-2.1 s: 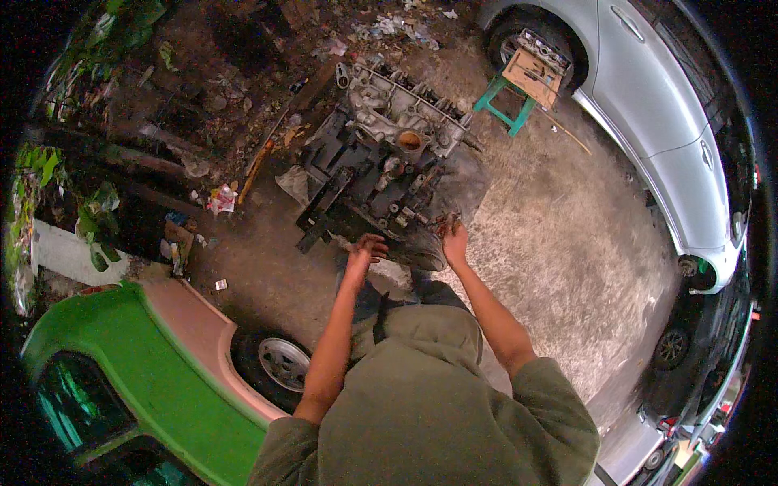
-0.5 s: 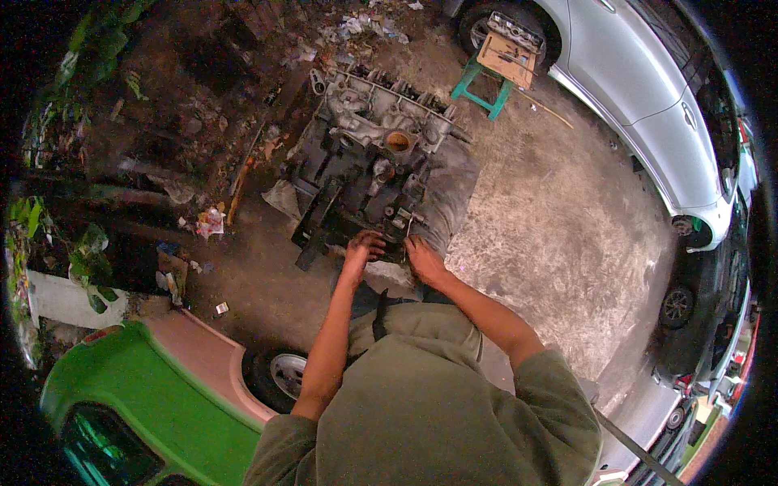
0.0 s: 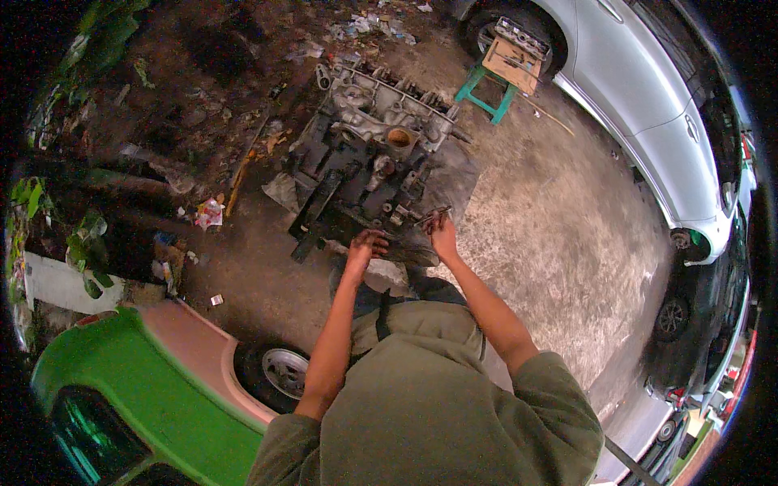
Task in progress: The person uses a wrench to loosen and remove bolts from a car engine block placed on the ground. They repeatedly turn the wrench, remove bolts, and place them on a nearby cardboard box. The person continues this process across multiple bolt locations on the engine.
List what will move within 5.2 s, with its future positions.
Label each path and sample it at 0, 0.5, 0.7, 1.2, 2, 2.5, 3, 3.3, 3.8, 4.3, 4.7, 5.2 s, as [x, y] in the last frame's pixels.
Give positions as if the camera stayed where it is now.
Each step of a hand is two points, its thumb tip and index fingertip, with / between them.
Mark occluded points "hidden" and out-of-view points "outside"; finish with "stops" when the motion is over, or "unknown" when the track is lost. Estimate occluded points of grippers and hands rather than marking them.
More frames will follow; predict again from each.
silver metal wrench: [434, 216] [425, 206] [424, 207] [423, 211] [430, 210] [423, 206] [423, 207] [422, 204] [399, 238] [426, 221] [422, 202] [422, 200]
right hand: [433, 214]/[432, 217] [429, 196]/[425, 204] [428, 198]/[424, 202] [421, 212]/[420, 205] [431, 202]/[428, 208] [427, 200]/[422, 202] [419, 201]/[417, 200] [426, 197]/[420, 199] [412, 255]/[398, 235] [427, 218]/[429, 222] [426, 192]/[420, 200] [425, 197]/[419, 200]

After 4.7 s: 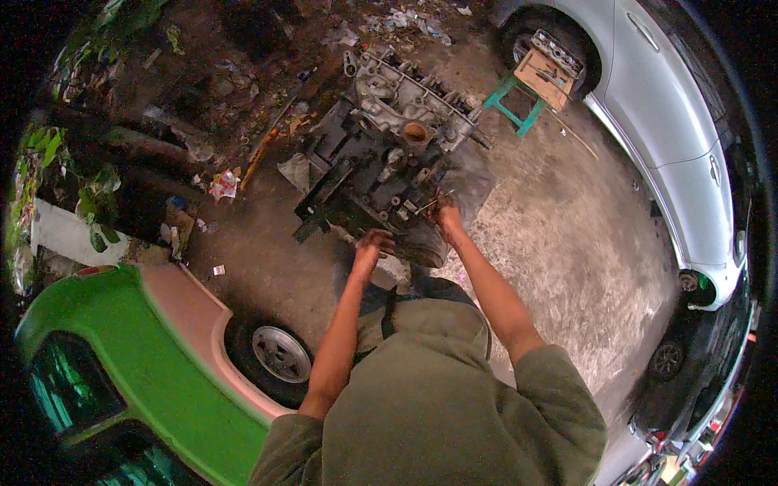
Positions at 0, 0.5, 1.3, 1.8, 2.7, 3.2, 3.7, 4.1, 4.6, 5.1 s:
silver metal wrench: [434, 202] [434, 200] [442, 212] [435, 204] [412, 231] [425, 235] [437, 234] [439, 221] [438, 207] [439, 210]
left hand: [381, 230]/[388, 234] [382, 236]/[388, 235] [381, 234]/[389, 234] [386, 230]/[394, 230] [374, 226]/[381, 228] [380, 210]/[386, 215] [389, 207]/[394, 213] [385, 205]/[390, 212] [374, 205]/[380, 212] [371, 207]/[378, 213]
right hand: [439, 193]/[432, 199] [437, 197]/[431, 199] [440, 213]/[441, 216] [441, 198]/[433, 201] [419, 260]/[410, 234] [415, 248]/[423, 235] [433, 231]/[437, 231] [442, 214]/[441, 222] [442, 199]/[444, 205] [449, 198]/[447, 203]

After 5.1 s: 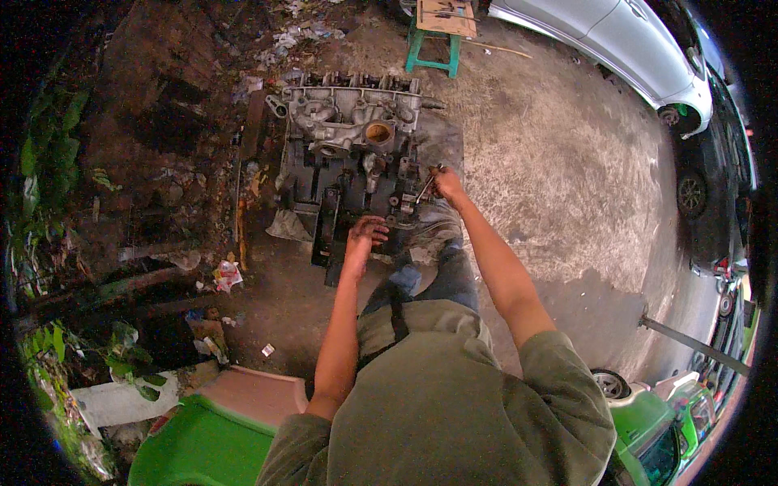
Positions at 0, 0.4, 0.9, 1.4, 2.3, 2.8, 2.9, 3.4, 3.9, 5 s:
silver metal wrench: [428, 185] [429, 175] [431, 229] [444, 212] [425, 193] [422, 189] [421, 189] [419, 217] [429, 188] [417, 199]
left hand: [373, 219]/[381, 221] [376, 221]/[384, 222] [378, 219]/[386, 222] [378, 219]/[385, 220] [378, 236]/[385, 232] [397, 239]/[402, 235] [398, 240]/[403, 235] stops
right hand: [431, 170]/[431, 175] [423, 171]/[427, 173] [427, 241]/[429, 224] [438, 210]/[439, 210] [430, 173]/[426, 182] [424, 173]/[419, 181] [422, 180]/[418, 181] [432, 223]/[412, 224] [425, 189]/[423, 179] [424, 181]/[418, 188]

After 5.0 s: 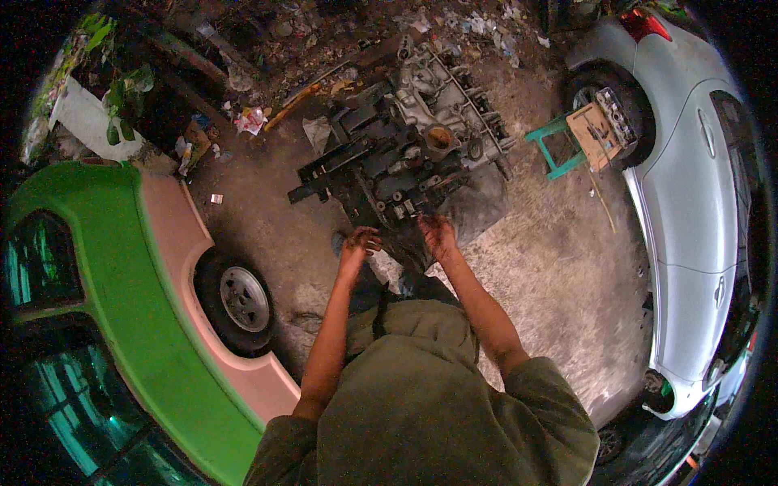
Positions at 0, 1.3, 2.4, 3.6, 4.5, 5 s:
silver metal wrench: [422, 219] [406, 220] [432, 214] [397, 228] [431, 213] [431, 215]
left hand: [367, 229]/[376, 232] [369, 233]/[375, 234] [375, 234]/[381, 236] [374, 231]/[381, 228] [379, 242]/[376, 218] [387, 253]/[383, 216]
right hand: [441, 213]/[431, 213] [414, 240]/[401, 225] [435, 209]/[426, 206] [405, 245]/[396, 226] [430, 211]/[428, 206] [434, 213]/[424, 210]

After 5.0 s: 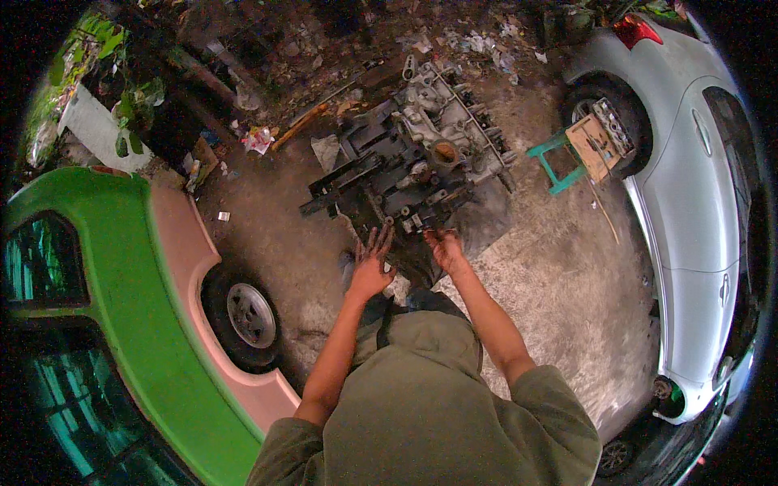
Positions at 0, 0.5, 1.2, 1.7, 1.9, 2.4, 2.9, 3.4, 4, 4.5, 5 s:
silver metal wrench: [438, 231] [435, 231] [416, 245] [440, 230] [441, 228] [437, 225] [432, 243] [427, 243] [430, 248] [443, 232] [441, 231]
right hand: [440, 229]/[430, 226] [440, 230]/[434, 226] [420, 260]/[410, 245] [445, 225]/[442, 225] [444, 225]/[440, 224] [434, 234]/[433, 227] [427, 238]/[429, 235] [423, 229]/[425, 226] [432, 232]/[431, 236] [447, 224]/[446, 225] [444, 223]/[441, 223]

